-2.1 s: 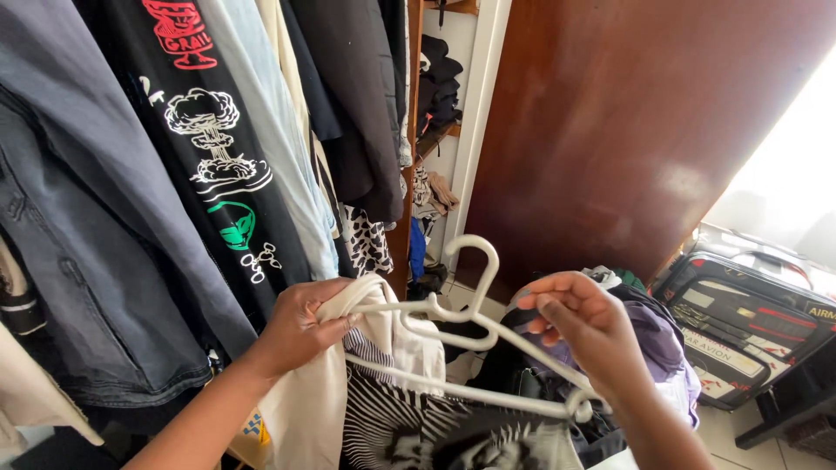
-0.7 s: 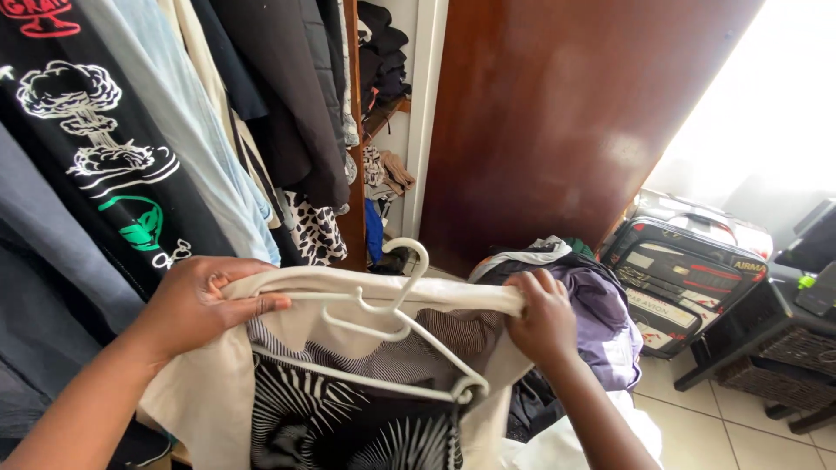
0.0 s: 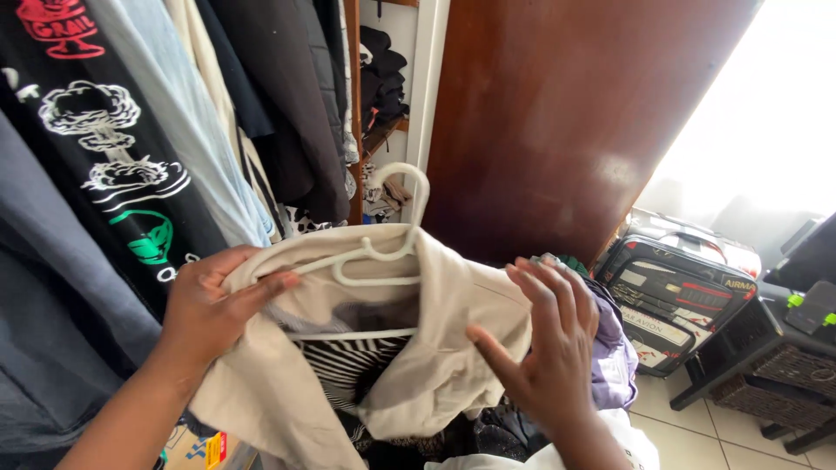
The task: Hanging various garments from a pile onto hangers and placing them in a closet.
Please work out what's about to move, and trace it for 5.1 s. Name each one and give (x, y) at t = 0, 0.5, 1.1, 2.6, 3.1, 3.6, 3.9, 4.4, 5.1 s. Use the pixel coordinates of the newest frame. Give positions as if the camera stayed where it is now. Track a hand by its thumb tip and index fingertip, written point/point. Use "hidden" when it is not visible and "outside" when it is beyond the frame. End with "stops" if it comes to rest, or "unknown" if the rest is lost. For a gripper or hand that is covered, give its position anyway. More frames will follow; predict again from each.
beige blazer: (392, 339) (443, 367) (384, 348) (240, 274) (251, 212) (270, 144) (182, 97) (122, 68) (238, 81)
white plastic hanger: (392, 261) (425, 279) (396, 255) (289, 210) (303, 161) (281, 139) (189, 95) (147, 58) (257, 64)
light blue denim jacket: (189, 124) (189, 124) (189, 124) (189, 124) (189, 124) outside outside outside outside
left hand: (293, 282)/(290, 269) (308, 291)/(312, 258) (369, 317)/(356, 283) (90, 225)/(88, 239) outside (71, 38)/(46, 44) outside outside outside
right hand: (462, 329)/(509, 271) (464, 302)/(482, 283) (436, 291)/(455, 270) (425, 264)/(408, 218) (417, 200)/(395, 134) (374, 134)/(353, 105) (290, 87)/(268, 60) (261, 34)/(247, 43) (358, 66)/(346, 38)

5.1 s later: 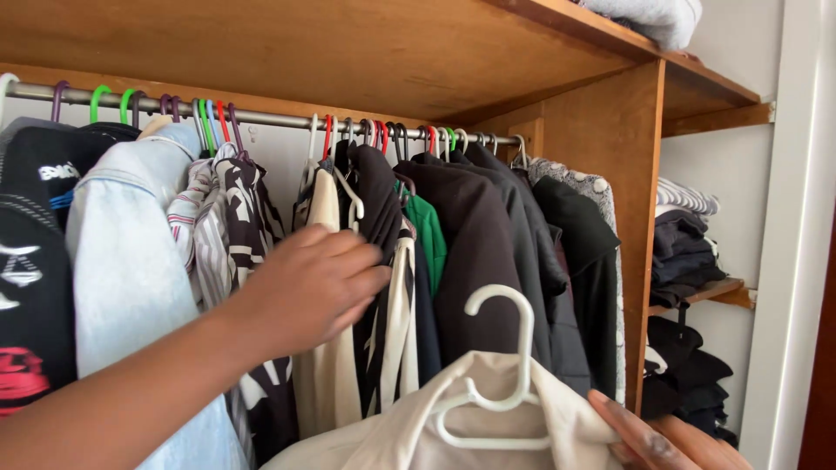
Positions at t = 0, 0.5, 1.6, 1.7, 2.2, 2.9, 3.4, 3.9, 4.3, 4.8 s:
beige blazer: (477, 424) (466, 427) (394, 362) (386, 345) (317, 321) (367, 311) (349, 312) (353, 319) (403, 329) (433, 297)
white plastic hanger: (503, 407) (501, 423) (372, 352) (359, 332) (264, 299) (361, 256) (318, 281) (312, 309) (387, 274) (418, 224)
cream blouse with black stripes: (398, 320) (344, 340) (341, 231) (329, 235) (265, 262) (156, 309) (200, 266) (190, 283) (219, 294) (223, 287)
mauve knit sweater: hidden hidden (361, 208) (360, 196) (312, 217) (243, 246) (255, 229) (261, 228) (285, 254) (276, 233)
green jacket: (427, 242) (427, 242) (427, 242) (427, 242) (348, 177) (356, 179) (342, 183) (365, 186) (385, 203) (364, 195)
left hand: (361, 303)/(376, 277) (369, 321)/(360, 302) (352, 289)/(365, 260) (353, 273)/(376, 239) (299, 252)/(307, 224) (193, 228)/(187, 216) (282, 298)/(286, 277) (267, 284)/(265, 270) (276, 314)/(293, 293) (310, 296)/(319, 277)
right hand: (646, 438)/(629, 397) (632, 418)/(624, 404) (460, 345)/(477, 330) (442, 317)/(455, 304) (341, 279)/(347, 260) (417, 253)/(417, 239) (377, 266)/(383, 252) (382, 286)/(392, 267) (439, 265)/(450, 257) unknown

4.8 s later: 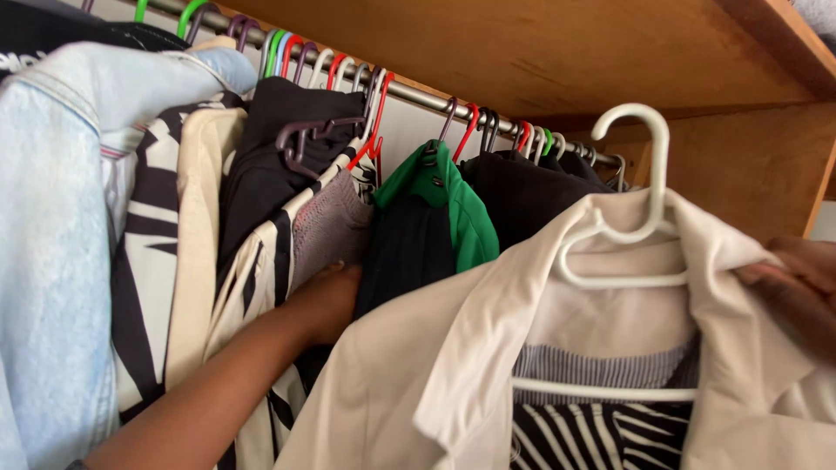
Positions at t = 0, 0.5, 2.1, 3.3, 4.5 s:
beige blazer: (518, 350) (550, 315) (556, 250) (487, 272) (438, 408)
white plastic hanger: (513, 248) (551, 198) (492, 123) (418, 107) hidden
cream blouse with black stripes: (261, 294) (257, 307) (321, 297) (287, 317) (140, 469)
mauve knit sweater: (329, 235) (319, 254) (366, 255) (346, 247) (232, 344)
left hand: (359, 317)/(370, 293) (394, 256)/(415, 286) (441, 242)/(434, 216) (382, 287)/(362, 257) outside/(278, 431)

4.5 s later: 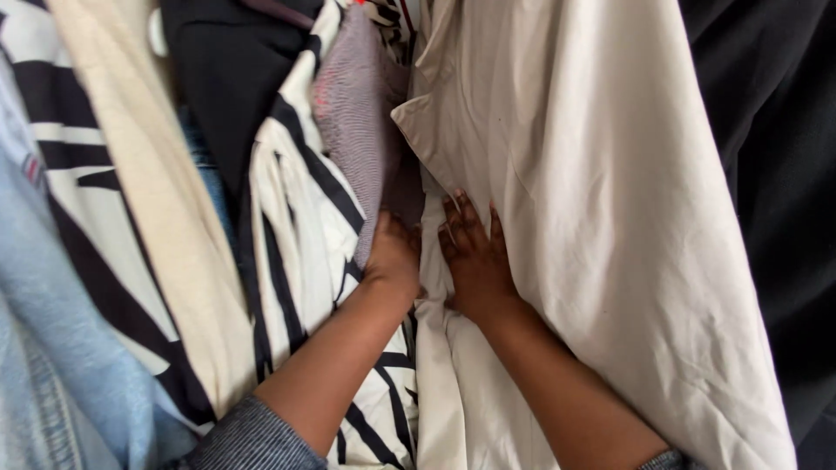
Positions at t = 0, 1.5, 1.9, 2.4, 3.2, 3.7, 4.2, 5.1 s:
beige blazer: (588, 235) (645, 275) (656, 199) outside outside outside outside outside
cream blouse with black stripes: (307, 248) (228, 256) (351, 201) outside stops
mauve knit sweater: (366, 144) (367, 221) (444, 119) outside hidden hidden hidden hidden
left hand: (419, 298)/(413, 231) (384, 342)/(377, 326) (440, 341)/(443, 321) (605, 288)/(594, 262) outside (716, 157)/(761, 61) (829, 448)/outside outside
right hand: (447, 295)/(445, 223) (505, 351)/(510, 302) (488, 329)/(479, 275) (685, 250)/(638, 199) (591, 201)/(672, 94) (633, 354)/(717, 239) outside outside

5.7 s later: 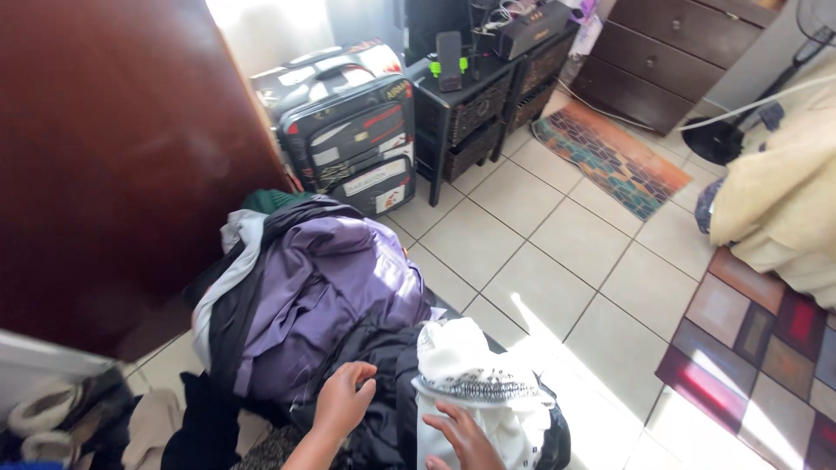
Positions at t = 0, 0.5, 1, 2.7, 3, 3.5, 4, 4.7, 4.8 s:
purple jacket: (327, 300) (341, 291) (335, 284) outside hidden hidden hidden hidden hidden
left hand: (372, 382)/(371, 370) (428, 324)/(406, 300) (357, 323)/(369, 304) outside unknown
right hand: (429, 457)/(425, 417) (453, 418)/(452, 401) (450, 431)/(452, 393) unknown

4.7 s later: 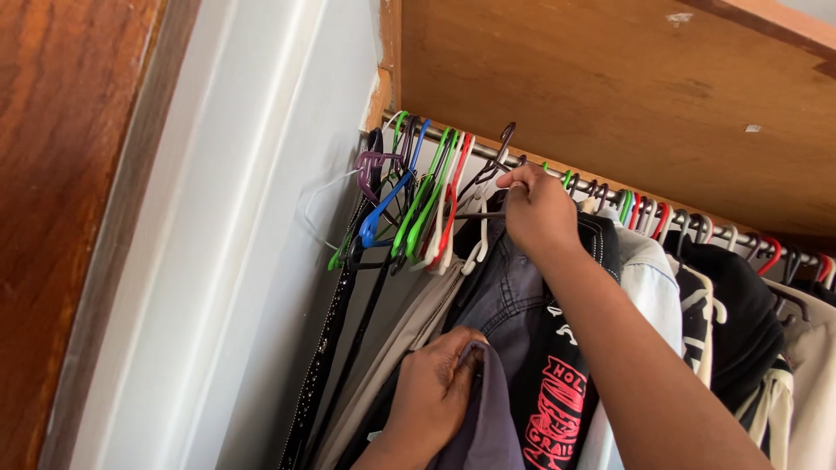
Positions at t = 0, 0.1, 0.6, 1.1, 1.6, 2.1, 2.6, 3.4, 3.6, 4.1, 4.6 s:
purple jacket: (486, 418) (481, 420) outside outside outside outside outside outside outside outside outside
dark purple plastic hanger: (490, 176) (493, 170) (698, 246) outside outside outside outside outside outside outside outside
left hand: (475, 351)/(481, 343) (473, 347)/(479, 337) (565, 421)/(569, 395) outside outside outside outside outside outside outside outside
right hand: (517, 186)/(504, 186) (532, 187)/(517, 187) (793, 444)/(768, 381) outside unknown

